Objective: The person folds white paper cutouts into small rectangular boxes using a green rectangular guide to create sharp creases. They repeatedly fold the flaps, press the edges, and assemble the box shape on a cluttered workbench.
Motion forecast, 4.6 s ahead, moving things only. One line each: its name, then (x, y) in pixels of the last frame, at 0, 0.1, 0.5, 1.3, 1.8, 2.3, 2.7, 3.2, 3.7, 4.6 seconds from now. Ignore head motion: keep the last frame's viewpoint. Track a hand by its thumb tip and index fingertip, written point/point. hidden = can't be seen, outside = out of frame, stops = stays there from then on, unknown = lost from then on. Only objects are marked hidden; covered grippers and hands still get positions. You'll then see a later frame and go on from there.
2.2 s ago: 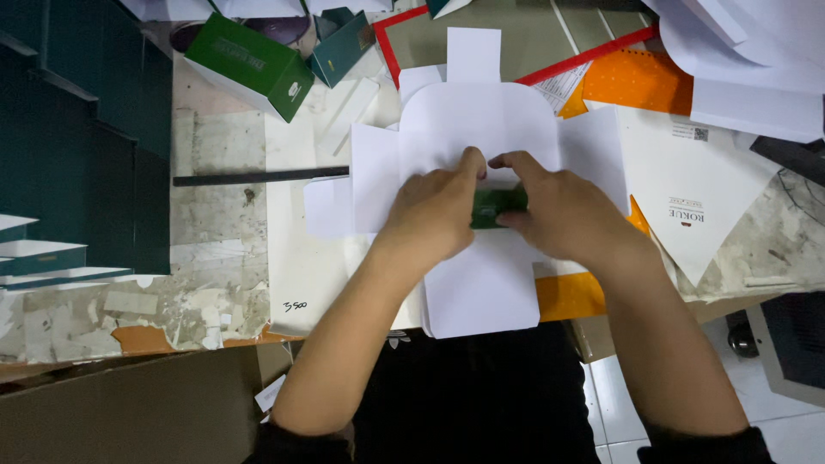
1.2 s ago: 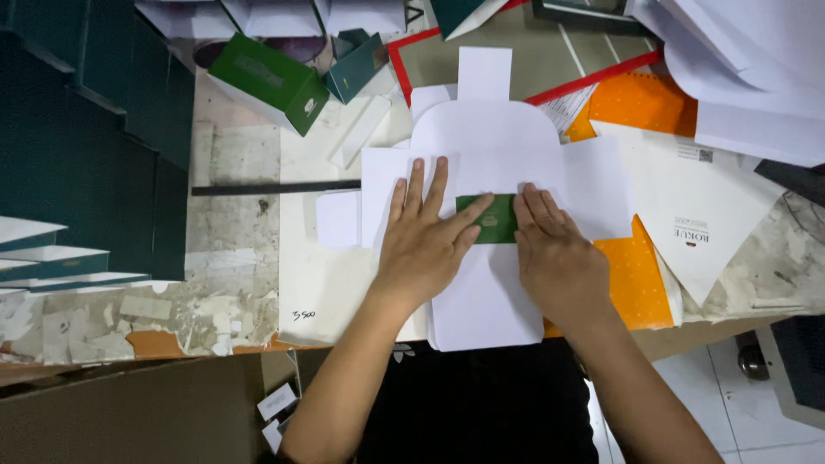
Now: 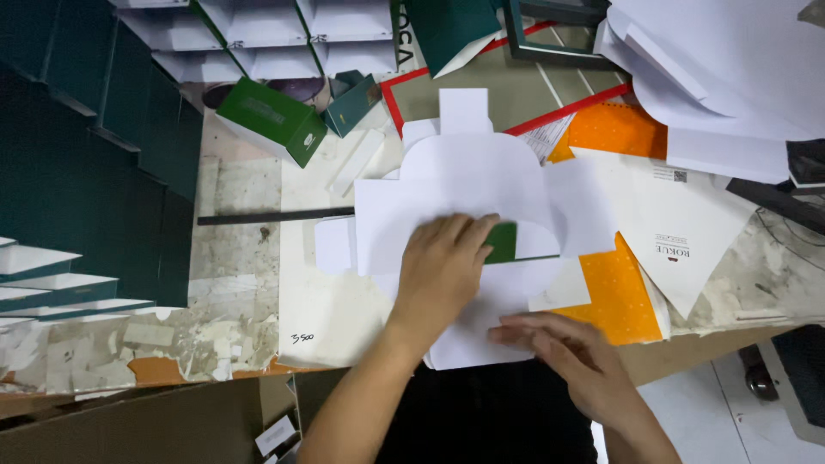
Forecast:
white and green cardboard box cutout: (480, 213) (477, 202) (521, 233) (494, 282) (491, 296) (491, 301) stops
left hand: (487, 242)/(492, 220) (495, 255)/(506, 241) (449, 330)/(434, 306) (435, 312)/(429, 244) (438, 292)/(440, 223) (453, 284)/(451, 240) (446, 299)/(439, 232) (438, 294)/(447, 244) (448, 260)/(447, 248) (436, 266)/(461, 239)
right hand: (544, 330)/(509, 309) (565, 337)/(530, 280) (589, 307)/(598, 291) (565, 313)/(583, 258) (547, 287)/(574, 234) (548, 270)/(553, 248) (553, 267)/(544, 251) (544, 287)/(542, 247) (541, 277)/(538, 253) (545, 266)/(536, 240)

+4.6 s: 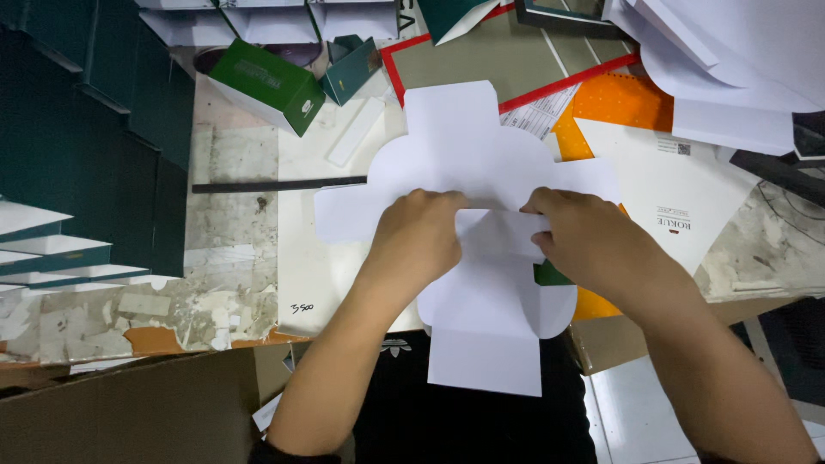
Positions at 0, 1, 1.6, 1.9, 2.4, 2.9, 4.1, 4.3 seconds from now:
white and green cardboard box cutout: (492, 277) (497, 277) (501, 281) (501, 279) (496, 281) (498, 286) (519, 250) (471, 204)
left hand: (436, 236)/(461, 210) (453, 214)/(465, 231) (468, 215)/(474, 229) (464, 218)/(466, 226) (468, 219)/(473, 226) (464, 224)/(468, 231) (453, 241)/(482, 151) (414, 220)/(384, 202)
right hand: (546, 237)/(537, 212) (555, 227)/(548, 230) (549, 222)/(557, 230) (552, 220)/(556, 225) (537, 229)/(536, 225) (549, 233)/(549, 235) (580, 216)/(595, 179) (590, 276)/(643, 226)

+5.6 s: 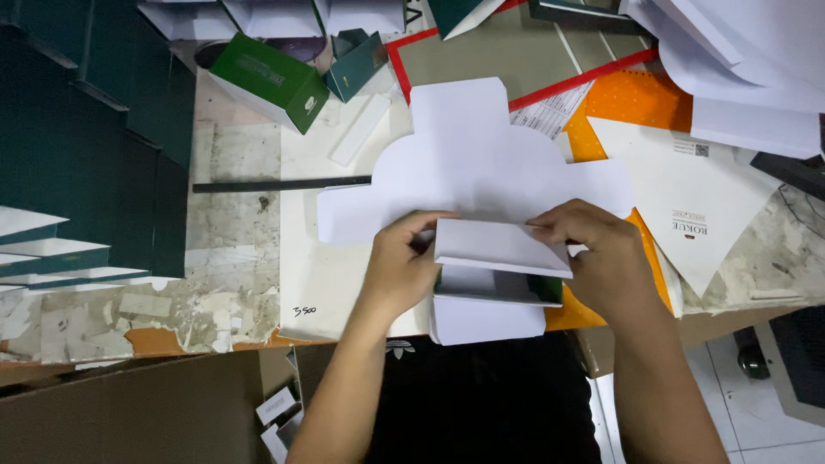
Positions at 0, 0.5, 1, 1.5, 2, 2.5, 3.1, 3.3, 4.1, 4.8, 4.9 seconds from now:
white and green cardboard box cutout: (500, 260) (496, 268) (495, 271) (501, 269) (514, 279) (517, 274) (505, 273) (491, 230) (486, 267) (494, 284) (493, 286)
left hand: (455, 240)/(460, 218) (452, 305)/(449, 247) (439, 256)/(456, 223) (452, 238)/(465, 244) (475, 254)/(486, 248) (468, 253)/(474, 226) (456, 267)/(472, 214) (460, 242)/(438, 153) (432, 237)/(445, 219) (456, 228)/(472, 211) (459, 227)/(472, 212)
right hand: (535, 241)/(537, 244) (544, 294)/(546, 259) (542, 261)/(528, 231) (547, 241)/(545, 246) (550, 248)/(529, 230) (554, 238)/(517, 208) (534, 240)/(518, 195) (513, 227)/(561, 155) (531, 269)/(505, 223) (527, 252)/(514, 219) (529, 252)/(514, 218)

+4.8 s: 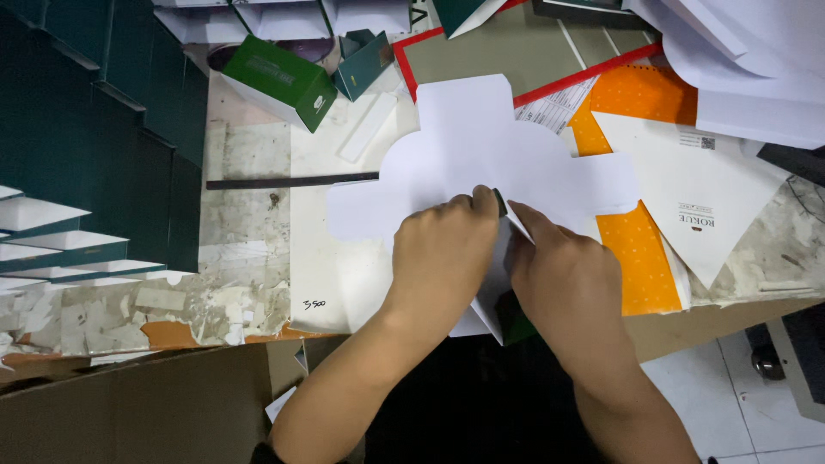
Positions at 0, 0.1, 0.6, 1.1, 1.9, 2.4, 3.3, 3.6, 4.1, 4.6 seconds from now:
white and green cardboard box cutout: (499, 273) (498, 275) (494, 284) (502, 263) (516, 290) (505, 279) (495, 308) (497, 311) (500, 310) (509, 257)
left hand: (461, 219)/(476, 202) (464, 218)/(477, 202) (464, 239)/(485, 195) (465, 250)/(440, 199) (476, 273)/(479, 210) (459, 258)/(477, 191) (463, 243)/(479, 200) (465, 243)/(491, 196) (461, 251)/(493, 200) (508, 241)/(473, 157)
right hand: (532, 241)/(518, 209) (533, 242)/(519, 209) (523, 252)/(505, 214) (562, 239)/(531, 219) (545, 247)/(527, 229) (511, 245)/(525, 183) (507, 258)/(502, 204) (504, 259)/(505, 217) (508, 256)/(506, 223) (531, 243)/(536, 181)

